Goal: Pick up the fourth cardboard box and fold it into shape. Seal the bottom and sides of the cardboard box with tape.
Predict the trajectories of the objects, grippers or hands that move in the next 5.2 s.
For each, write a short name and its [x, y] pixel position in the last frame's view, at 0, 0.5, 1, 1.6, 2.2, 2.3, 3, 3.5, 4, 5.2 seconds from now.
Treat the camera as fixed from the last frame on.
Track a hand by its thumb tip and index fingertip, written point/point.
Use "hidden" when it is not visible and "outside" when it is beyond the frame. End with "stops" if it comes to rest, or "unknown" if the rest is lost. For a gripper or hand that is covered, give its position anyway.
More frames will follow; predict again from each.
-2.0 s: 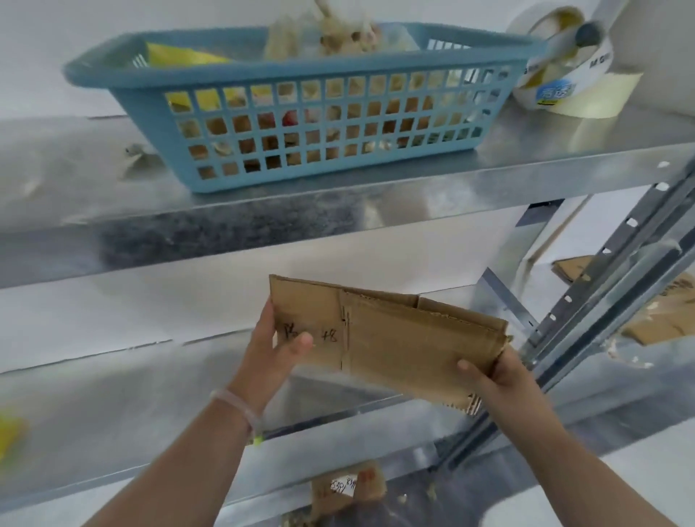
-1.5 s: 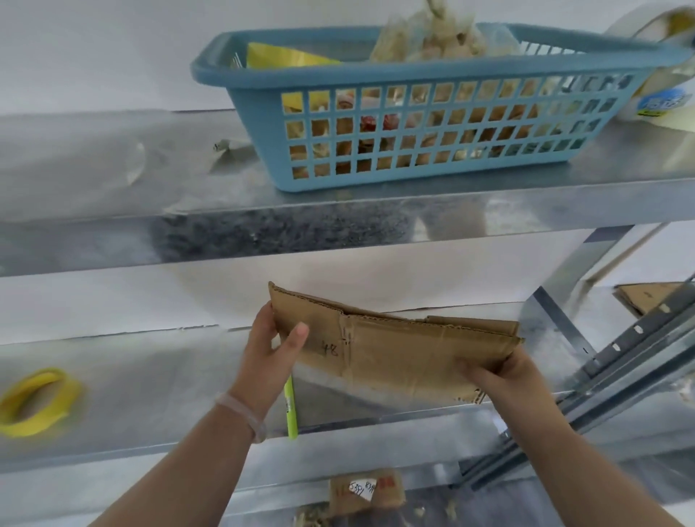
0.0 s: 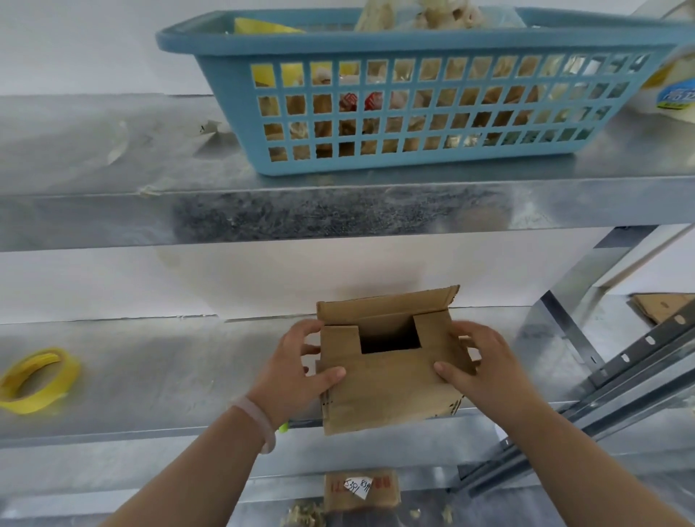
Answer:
brown cardboard box with barcode label: [389, 367] [394, 371] [393, 358] [389, 369] [385, 370] [387, 372] [371, 370] [386, 379] [398, 380] [398, 380]
yellow tape roll: [38, 380] [38, 380] [38, 380] [38, 380] [38, 380] [38, 380] [130, 332] [369, 326] [399, 329] [404, 321]
left hand: [348, 369]/[329, 321] [351, 360]/[357, 333] [364, 359]/[356, 316] [359, 362]/[356, 331] [333, 363]/[333, 332] [270, 362]/[272, 333] [142, 344]/[149, 331] [378, 312]/[374, 315] [400, 317]/[396, 326] [407, 311]/[383, 325]
right hand: [433, 363]/[447, 319] [434, 364]/[437, 322] [423, 364]/[426, 313] [420, 369]/[416, 325] [397, 366]/[402, 339] [395, 368]/[401, 342] [383, 371]/[386, 326] [390, 372]/[393, 329] [407, 324]/[403, 330] [455, 320]/[448, 330]

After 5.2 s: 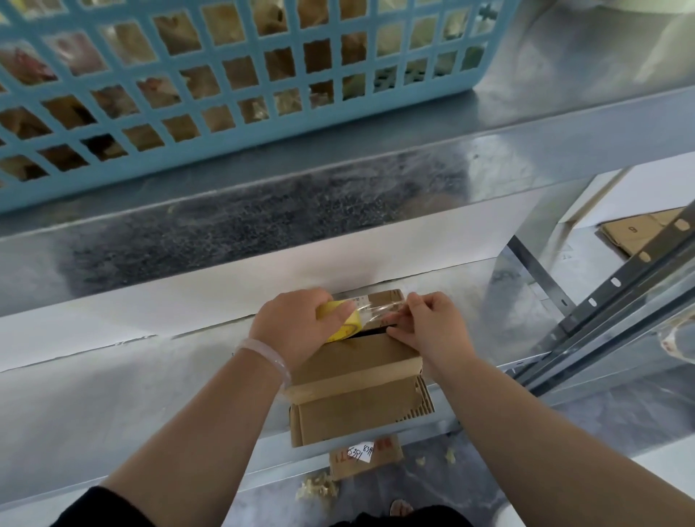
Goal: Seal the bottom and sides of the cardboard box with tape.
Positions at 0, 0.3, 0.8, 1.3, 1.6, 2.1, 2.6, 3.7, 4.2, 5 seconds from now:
brown cardboard box with barcode label: [358, 372] [361, 368] [362, 372] [363, 370] [363, 369] [362, 376] [360, 377] [361, 376] [369, 375] [384, 379]
yellow tape roll: [338, 321] [337, 319] [339, 318] [340, 314] [343, 317] [353, 311] [354, 312] [346, 322] [352, 317] [381, 315]
left hand: [350, 301]/[329, 319] [341, 306]/[332, 322] [340, 297]/[332, 313] [356, 307]/[334, 318] [342, 309]/[345, 316] [347, 292]/[358, 295] [349, 287]/[360, 295] [351, 303]/[349, 309] [363, 311]/[360, 312] [402, 311]/[376, 318]
right hand: [411, 294]/[404, 307] [415, 289]/[413, 300] [409, 301]/[405, 304] [411, 300]/[410, 309] [418, 296]/[416, 309] [416, 298]/[415, 307] [413, 300]/[413, 309] [414, 300]/[413, 307] [428, 293]/[422, 301] [445, 316]/[437, 322]

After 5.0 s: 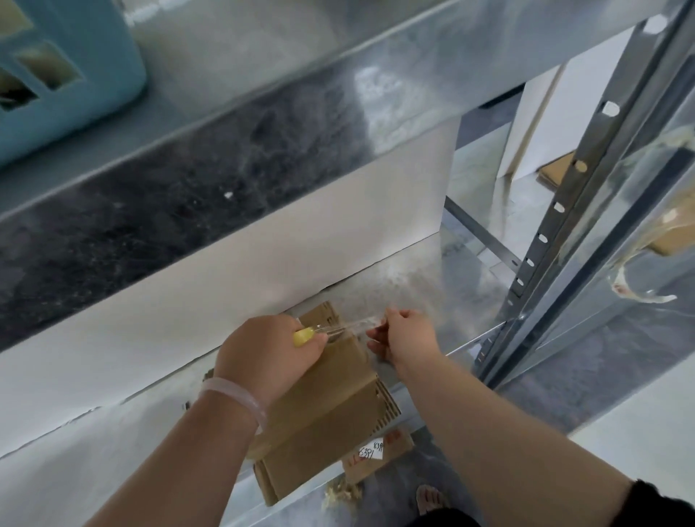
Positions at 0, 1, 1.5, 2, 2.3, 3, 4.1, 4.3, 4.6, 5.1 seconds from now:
brown cardboard box with barcode label: [320, 404] [311, 404] [300, 413] [289, 417] [284, 418] [280, 418] [263, 419] [263, 420] [256, 425] [251, 427]
yellow tape roll: [303, 336] [297, 336] [297, 338] [296, 342] [295, 345] [262, 359] [202, 390] [179, 390] [160, 412] [163, 424]
left hand: [325, 325]/[304, 338] [317, 323]/[303, 340] [316, 327]/[302, 339] [315, 333]/[293, 354] [315, 337]/[294, 348] [281, 363]/[275, 340] [215, 369]/[204, 385] [208, 372]/[180, 390] [169, 402]/[155, 417] [172, 395]/[144, 433]
right hand: [390, 310]/[382, 319] [366, 335]/[362, 326] [331, 362]/[346, 316] [310, 395]/[306, 291] [318, 405]/[304, 310] [318, 402]/[305, 316] [321, 401]/[297, 322] [321, 400]/[297, 325] [320, 401]/[296, 321] [326, 402]/[301, 319]

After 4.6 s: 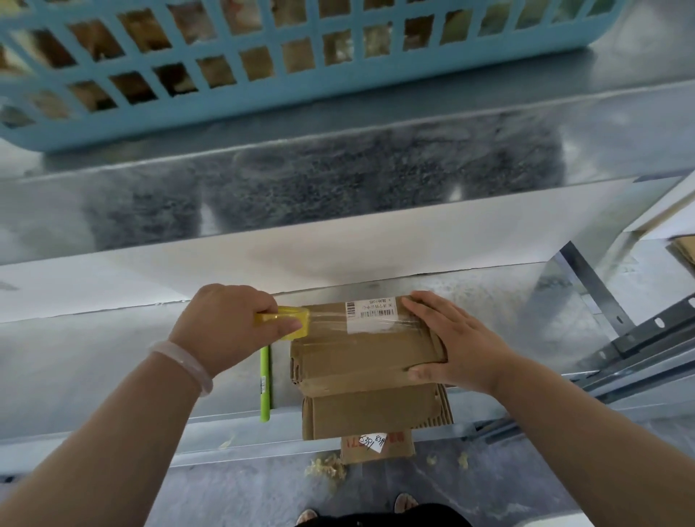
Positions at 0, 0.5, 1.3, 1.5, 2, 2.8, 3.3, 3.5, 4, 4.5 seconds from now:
brown cardboard box with barcode label: [370, 365] [371, 364] [380, 368] [381, 368] [378, 368] [377, 364] [397, 360] stops
yellow tape roll: [282, 323] [271, 334] [268, 357] [270, 360] [280, 362] [286, 362] [299, 359] [306, 360] stops
left hand: [300, 317]/[270, 325] [288, 313]/[251, 335] [291, 331]/[267, 348] [292, 334]/[270, 349] [305, 335]/[279, 348] [304, 333]/[282, 345] [317, 331]/[297, 344] [324, 334]/[302, 348] stops
right hand: [406, 371]/[403, 292] [410, 374]/[405, 292] [422, 372]/[414, 289] [423, 374]/[413, 291] [388, 375]/[399, 295] [360, 382]/[372, 290] [385, 376]/[368, 305] [386, 373]/[367, 310] [389, 336]/[371, 304] [386, 320]/[378, 285]

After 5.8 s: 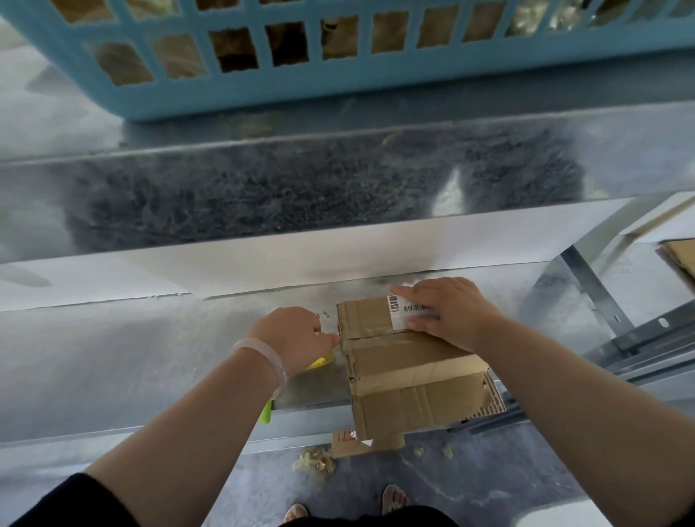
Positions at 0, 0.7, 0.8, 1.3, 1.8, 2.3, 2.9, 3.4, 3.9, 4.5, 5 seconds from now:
yellow tape roll: [318, 360] [292, 350] [292, 351] [299, 351] [302, 354] [305, 355] [288, 345] hidden hidden hidden hidden
green pen-shaped craft knife: [267, 412] [267, 412] [267, 412] [281, 395] [374, 337] [349, 317] [350, 317] [352, 307] hidden hidden hidden
left hand: [339, 328]/[317, 341] [307, 327]/[297, 338] [309, 330]/[301, 335] [310, 326]/[313, 328] [306, 332]/[327, 335] [314, 335]/[326, 326] [305, 361]/[312, 328] [311, 340]/[312, 340] stops
right hand: [405, 316]/[391, 280] [293, 428]/[283, 416] [261, 423]/[261, 403] [306, 427]/[302, 402] [371, 368]/[354, 368] [352, 327]/[367, 301] [354, 327]/[368, 299] [362, 326]/[371, 301] [321, 401]/[320, 347] [334, 405]/[330, 343] [344, 402]/[337, 345]

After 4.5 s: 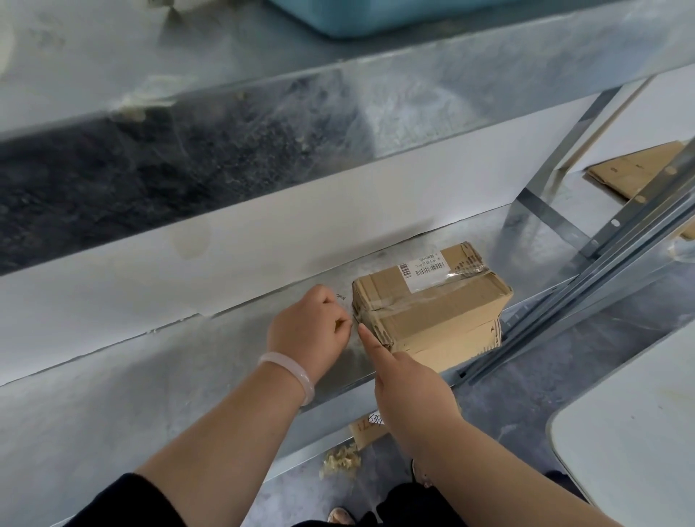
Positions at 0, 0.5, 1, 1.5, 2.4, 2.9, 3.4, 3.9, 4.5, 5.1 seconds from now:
brown cardboard box with barcode label: [431, 308] [431, 308] [431, 308] [431, 308] [427, 312] [426, 311] [424, 315] [427, 313] [422, 272] [395, 279]
yellow tape roll: hidden hidden [283, 321] [265, 341] stops
green pen-shaped craft knife: hidden hidden [498, 256] [500, 271] [529, 283] [529, 283] [529, 283] [529, 283] hidden hidden
left hand: [348, 315]/[345, 320] [348, 312]/[343, 318] [303, 341]/[295, 342] [323, 334]/[313, 309] [396, 288]/[359, 301] [395, 284]/[370, 300] [366, 289]/[367, 306] [373, 288]/[372, 291] [373, 307]/[302, 278] [380, 303]/[337, 247]
right hand: [385, 368]/[366, 313] [391, 364]/[368, 315] [509, 279]/[500, 258] [518, 273]/[504, 248] [446, 268]/[469, 252] [447, 264]/[462, 252] [463, 260]/[454, 262] [467, 259]/[462, 249] [468, 259]/[460, 193] [416, 287]/[388, 238]

